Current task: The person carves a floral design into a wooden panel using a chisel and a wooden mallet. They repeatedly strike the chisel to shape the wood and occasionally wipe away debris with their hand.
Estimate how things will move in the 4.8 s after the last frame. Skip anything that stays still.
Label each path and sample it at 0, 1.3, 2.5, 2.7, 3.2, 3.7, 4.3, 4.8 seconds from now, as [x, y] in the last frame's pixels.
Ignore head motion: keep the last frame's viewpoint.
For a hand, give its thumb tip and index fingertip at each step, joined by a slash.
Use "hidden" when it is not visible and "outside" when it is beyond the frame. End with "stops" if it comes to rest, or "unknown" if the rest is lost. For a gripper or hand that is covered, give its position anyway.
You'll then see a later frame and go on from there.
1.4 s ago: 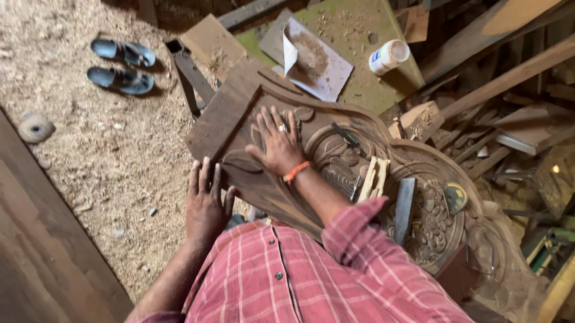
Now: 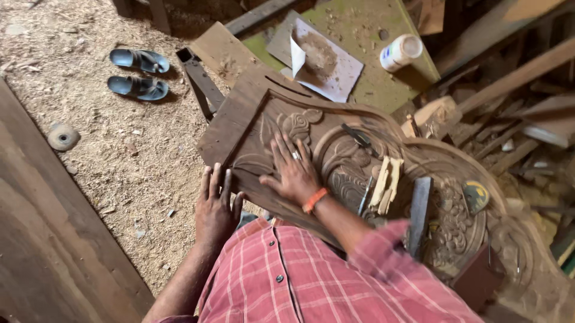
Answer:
folded reddish-brown sandpaper piece: hidden [277, 169] [272, 115] [281, 132] [273, 115] [263, 99] [283, 135] [275, 117]
left hand: [241, 193]/[226, 171] [278, 178]/[278, 170] [262, 187]/[268, 171] [264, 187]/[269, 170] [262, 188]/[268, 171] [259, 188]/[267, 172] [264, 188]/[269, 175] [272, 203]/[270, 183]
right hand: [256, 177]/[272, 136] [282, 174]/[277, 171] [275, 122]/[283, 122] [281, 137]/[291, 141] [273, 119]/[284, 123] [270, 113]/[275, 109] [281, 135]/[293, 140] [275, 125]/[286, 130]

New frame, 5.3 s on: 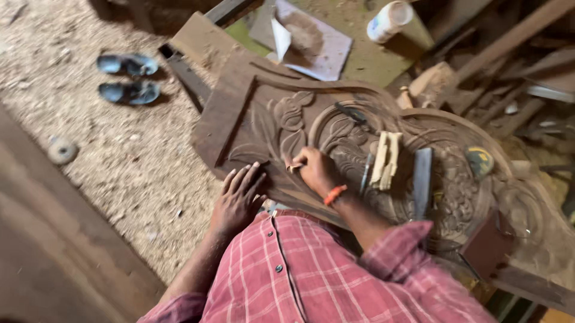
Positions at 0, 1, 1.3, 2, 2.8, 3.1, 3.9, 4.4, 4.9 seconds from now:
folded reddish-brown sandpaper piece: [295, 166] [302, 192] [312, 190] [279, 166] [314, 190] [289, 170] [331, 204] [333, 205] [320, 193]
left hand: [265, 195]/[262, 171] [301, 208]/[298, 202] [292, 203]/[286, 191] [283, 212]/[286, 194] [277, 212]/[282, 194] [277, 210]/[282, 195] [270, 210]/[280, 192] [274, 204]/[281, 193] [280, 204]/[283, 187]
right hand: [294, 162]/[302, 162] [303, 198]/[300, 196] [318, 196]/[318, 189] [284, 170]/[288, 168] [314, 195]/[314, 193] [292, 175]/[291, 173] [336, 205]/[337, 204] [337, 203]/[333, 201] [323, 195]/[323, 192]

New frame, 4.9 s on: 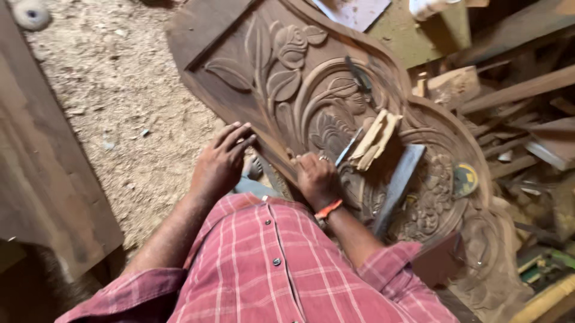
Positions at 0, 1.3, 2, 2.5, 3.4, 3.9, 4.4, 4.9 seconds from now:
folded reddish-brown sandpaper piece: [292, 156] [272, 122] [259, 67] [256, 30] [298, 125] [313, 148] stops
yellow-backed sanding disc scrap: [415, 204] [415, 204] hidden hidden hidden hidden [406, 239] [429, 214]
left hand: [242, 152]/[252, 134] [239, 157]/[254, 148] [238, 159]/[251, 154] [235, 158]/[249, 154] [238, 154]/[253, 154] [236, 146]/[251, 147] [239, 146]/[250, 145] [245, 156]/[255, 146]
right hand: [293, 159]/[294, 156] [272, 125]/[280, 128] [261, 69]/[264, 70] [253, 41]/[261, 44] [300, 126]/[303, 132] [350, 187]/[351, 178] [401, 242]/[404, 236] [430, 218]/[424, 217]

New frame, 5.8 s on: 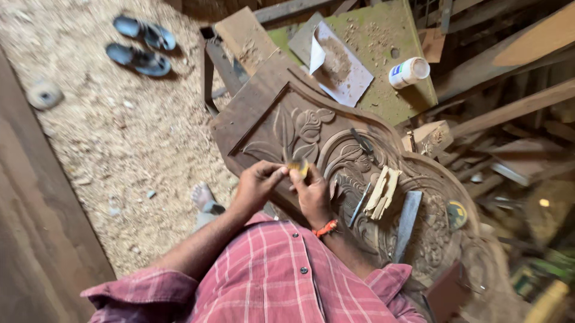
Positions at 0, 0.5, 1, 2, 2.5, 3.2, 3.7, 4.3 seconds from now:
yellow-backed sanding disc scrap: [298, 168] [283, 145] [280, 158] [288, 159] [290, 155] [294, 120] [295, 119] [296, 125]
left hand: [284, 172]/[284, 170] [260, 181]/[266, 172] [258, 187]/[262, 175] [261, 192]/[265, 180] [261, 197]/[267, 185] [263, 199]/[268, 187] [265, 197]/[269, 186] [265, 194]/[269, 183]
right hand: [293, 173]/[291, 168] [287, 154]/[288, 144] [286, 156]/[281, 145] [294, 162]/[288, 153] [289, 157]/[288, 150] [292, 126]/[298, 121] [292, 125]/[299, 120] [289, 129]/[296, 122]

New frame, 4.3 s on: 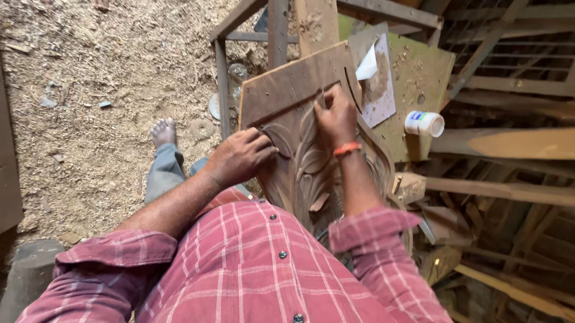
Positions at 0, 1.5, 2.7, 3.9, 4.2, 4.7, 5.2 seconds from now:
yellow-backed sanding disc scrap: [322, 98] [301, 146] [308, 155] [291, 136] [295, 150] [286, 136] [276, 123]
left hand: [264, 156]/[273, 147] [265, 143]/[280, 130] [237, 140]/[262, 124] [236, 139]/[262, 126] [234, 141]/[263, 128] [231, 142]/[263, 129] [228, 142]/[262, 128]
right hand: [312, 98]/[323, 94] [297, 149]/[295, 143] [310, 147]/[316, 151] [288, 136]/[296, 136] [290, 145]/[301, 148] [283, 136]/[287, 140] [274, 127]/[284, 136]

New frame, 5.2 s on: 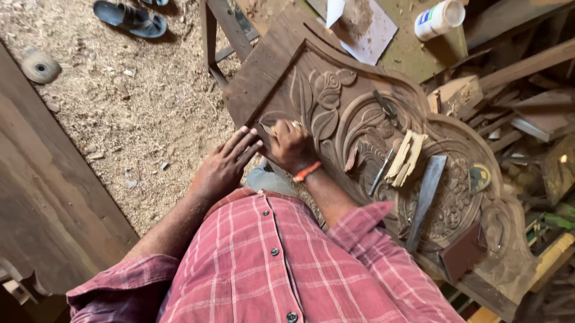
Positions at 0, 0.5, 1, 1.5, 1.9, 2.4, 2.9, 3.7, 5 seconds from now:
yellow-backed sanding disc scrap: [268, 129] [294, 110] [279, 107] [286, 126] [288, 114] [276, 121] [281, 120] [289, 119] [357, 204]
left hand: [239, 164]/[259, 140] [242, 166]/[260, 141] [252, 170]/[256, 144] [264, 140]/[263, 139] [270, 142]/[268, 143] [244, 149]/[246, 142] [241, 150]/[244, 142] [241, 145]/[246, 138] [296, 191]/[314, 167]
right hand: [269, 134]/[281, 137] [291, 114]/[294, 112] [283, 110]/[281, 105] [285, 128]/[277, 127] [291, 122]/[287, 119] [279, 123]/[276, 117] [266, 123]/[258, 121] [287, 122]/[289, 121] [360, 208]/[359, 206]

